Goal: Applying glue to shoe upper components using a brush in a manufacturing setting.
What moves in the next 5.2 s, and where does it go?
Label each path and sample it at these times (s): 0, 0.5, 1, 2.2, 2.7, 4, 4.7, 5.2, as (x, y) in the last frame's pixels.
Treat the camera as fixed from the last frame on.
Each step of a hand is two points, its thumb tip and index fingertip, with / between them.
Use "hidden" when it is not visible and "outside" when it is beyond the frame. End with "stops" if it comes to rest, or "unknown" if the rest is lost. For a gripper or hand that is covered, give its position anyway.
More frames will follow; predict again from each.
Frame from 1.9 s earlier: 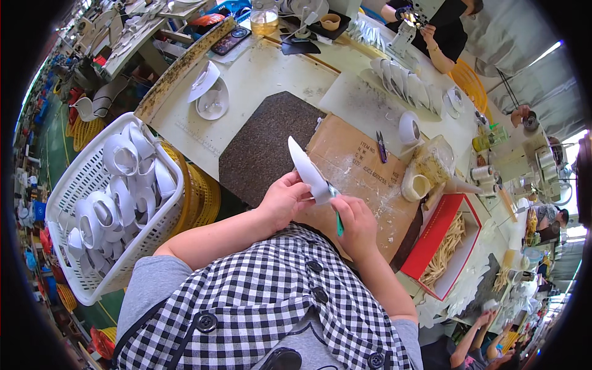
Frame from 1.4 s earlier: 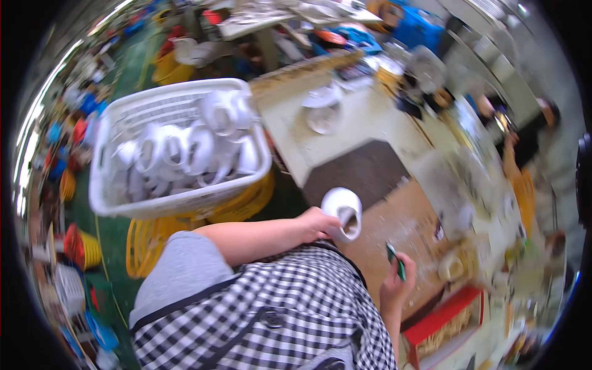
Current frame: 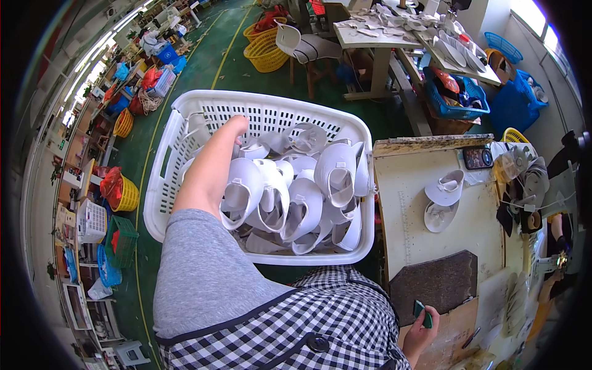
green glue brush: (423, 314) (427, 309) (419, 358) (442, 366) outside (440, 351) outside outside
white shoe upper: (445, 189) (445, 189) (454, 180) (455, 348) (436, 363) (428, 351) (414, 321) (445, 322)
left hand: (249, 118)/(243, 127) (401, 160)/(380, 154) (446, 198)/(449, 180) (451, 296)/(460, 292) (433, 358)/(439, 355) (431, 349)/(441, 336) (417, 316)/(416, 314) (451, 318)/(451, 314)
right hand: (425, 311)/(428, 309) (430, 307)/(432, 305) (425, 358)/(425, 358) (468, 356)/(463, 349) outside/(444, 360) (435, 349)/(448, 347) (441, 369)/(441, 364) outside

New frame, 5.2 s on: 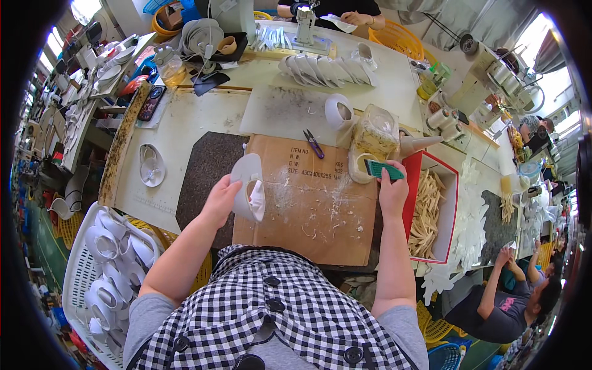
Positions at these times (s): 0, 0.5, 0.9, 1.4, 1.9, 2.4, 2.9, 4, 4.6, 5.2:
green glue brush: (383, 170) (364, 185) (277, 194) (270, 213) (284, 180) (285, 190) (368, 173) (260, 191) (268, 213) (340, 192)
white shoe upper: (249, 188) (259, 187) (261, 188) (255, 194) (263, 184) (266, 196) (263, 177) (263, 202) (267, 204) (264, 198)
left hand: (241, 182)/(246, 177) (250, 178)/(253, 172) (256, 179)/(260, 172) (250, 184)/(251, 177) (251, 199)/(248, 191) (257, 225)/(253, 221) (236, 202)/(236, 198) (249, 210)/(253, 213) (249, 209)/(253, 212) (271, 180)/(279, 184)
right hand: (387, 169)/(389, 163) (368, 180)/(370, 175) (281, 191)/(282, 182) (272, 213)/(270, 204) (290, 174)/(290, 167) (283, 192)/(284, 185) (369, 170)/(370, 165) (265, 193)/(260, 186) (276, 209)/(270, 206) (350, 193)/(352, 185)

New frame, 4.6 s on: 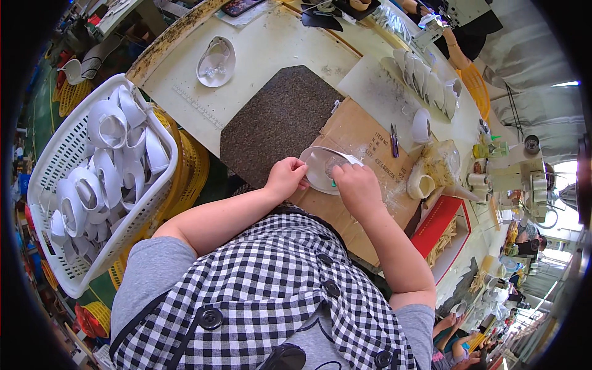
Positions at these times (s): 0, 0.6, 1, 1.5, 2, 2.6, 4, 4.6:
green glue brush: (334, 181) (398, 196) (435, 210) (418, 206) (370, 163) (370, 149) (375, 175) (378, 188)
white shoe upper: (327, 169) (333, 163) (381, 133) (338, 162) (337, 165) (325, 159) (329, 172) (330, 156)
left hand: (307, 165)/(307, 168) (354, 152)/(349, 156) (359, 128)/(365, 130) (327, 165)/(332, 155) (326, 163)/(334, 162) (308, 153)/(320, 158) (315, 151)/(331, 164) (312, 139)/(334, 142)
right hand: (344, 181)/(340, 176) (407, 202)/(409, 195) (440, 210)/(443, 208) (428, 205)/(429, 202) (372, 163)/(376, 154) (374, 145)/(377, 140) (377, 176)/(379, 170) (382, 192)/(389, 188)

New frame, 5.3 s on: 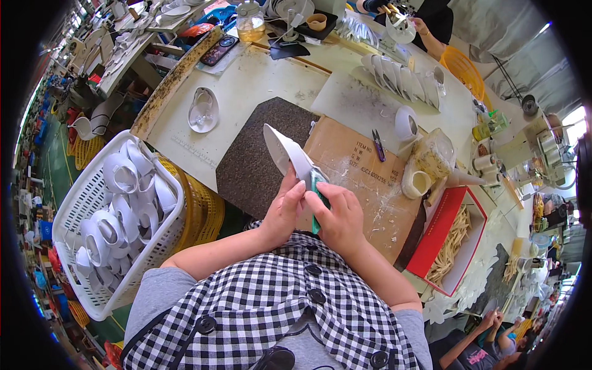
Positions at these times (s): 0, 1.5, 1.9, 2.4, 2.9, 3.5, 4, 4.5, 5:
green glue brush: (315, 199) (340, 190) (319, 175) (340, 179) (358, 181) (332, 173) (301, 163) (320, 216) (289, 186)
white shoe upper: (292, 161) (297, 192) (297, 197) (296, 193) (287, 191) (93, 191) (89, 188) hidden hidden
white shoe upper: (204, 110) (204, 110) (204, 110) (204, 110) (204, 110) (204, 110) (204, 110) (214, 107) (251, 141)
left hand: (299, 184)/(303, 160) (280, 179)/(296, 185) (278, 184)/(288, 186) (277, 183)/(284, 185) (274, 201)/(265, 180) (88, 195)/(91, 197) (148, 107)/(149, 102) (217, 102)/(217, 101) (246, 130)/(256, 131)
right hand: (314, 209)/(309, 194) (350, 185)/(352, 179) (323, 172)/(322, 165) (341, 176)/(344, 168) (362, 176)/(364, 172) (336, 168)/(339, 167) (306, 158)/(312, 150) (328, 204)/(330, 203) (270, 188)/(279, 167)

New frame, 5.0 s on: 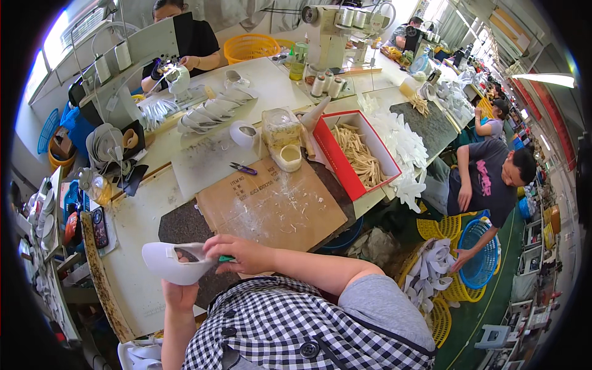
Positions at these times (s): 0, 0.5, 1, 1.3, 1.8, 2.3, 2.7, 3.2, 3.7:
green glue brush: (225, 258) (248, 241) (279, 223) (262, 218) (304, 199) (301, 151) (305, 164) (253, 226) (251, 206)
white shoe upper: (179, 262) (227, 223) (269, 226) (266, 227) (240, 253) (228, 221) (231, 219) (231, 223) (230, 202)
left hand: (170, 260)/(174, 254) (191, 233)/(206, 227) (252, 221)/(241, 211) (249, 226)/(256, 222) (223, 248)/(224, 248) (219, 217)/(216, 213) (221, 210)/(221, 209) (221, 221)/(219, 215) (230, 206)/(222, 198)
right hand: (219, 271)/(207, 256) (249, 249)/(246, 241) (280, 226)/(278, 212) (268, 221)/(262, 209) (295, 184)/(290, 191) (302, 147)/(302, 143) (304, 157)/(303, 156) (252, 218)/(249, 214) (251, 206)/(245, 199)

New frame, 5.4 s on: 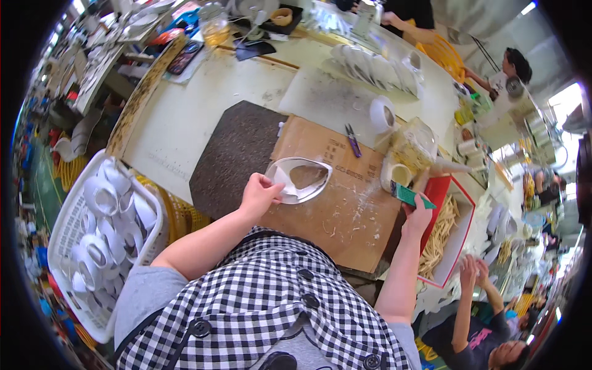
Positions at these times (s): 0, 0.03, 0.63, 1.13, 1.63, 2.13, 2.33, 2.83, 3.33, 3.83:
green glue brush: (411, 196) (409, 194) (302, 192) (318, 202) (307, 214) (379, 216) (395, 215) (412, 181) (326, 159) (340, 184)
white shoe upper: (299, 179) (298, 180) (299, 183) (301, 186) (301, 184) (295, 177) (310, 172) (294, 169) (298, 174) (312, 175)
left hand: (279, 183)/(272, 184) (279, 181)/(272, 183) (277, 190)/(279, 192) (278, 196)/(275, 196) (272, 193)/(271, 191) (309, 154)/(317, 164) (294, 147)/(306, 156) (285, 182)/(290, 172) (284, 176)/(290, 172) (309, 181)/(313, 175)
right hand: (418, 190)/(418, 187) (416, 192)/(415, 188) (305, 196)/(298, 188) (320, 203)/(319, 192) (310, 218)/(299, 210) (385, 216)/(387, 211) (400, 216)/(403, 212) (416, 179)/(421, 174) (329, 156)/(331, 147) (340, 185)/(343, 174)

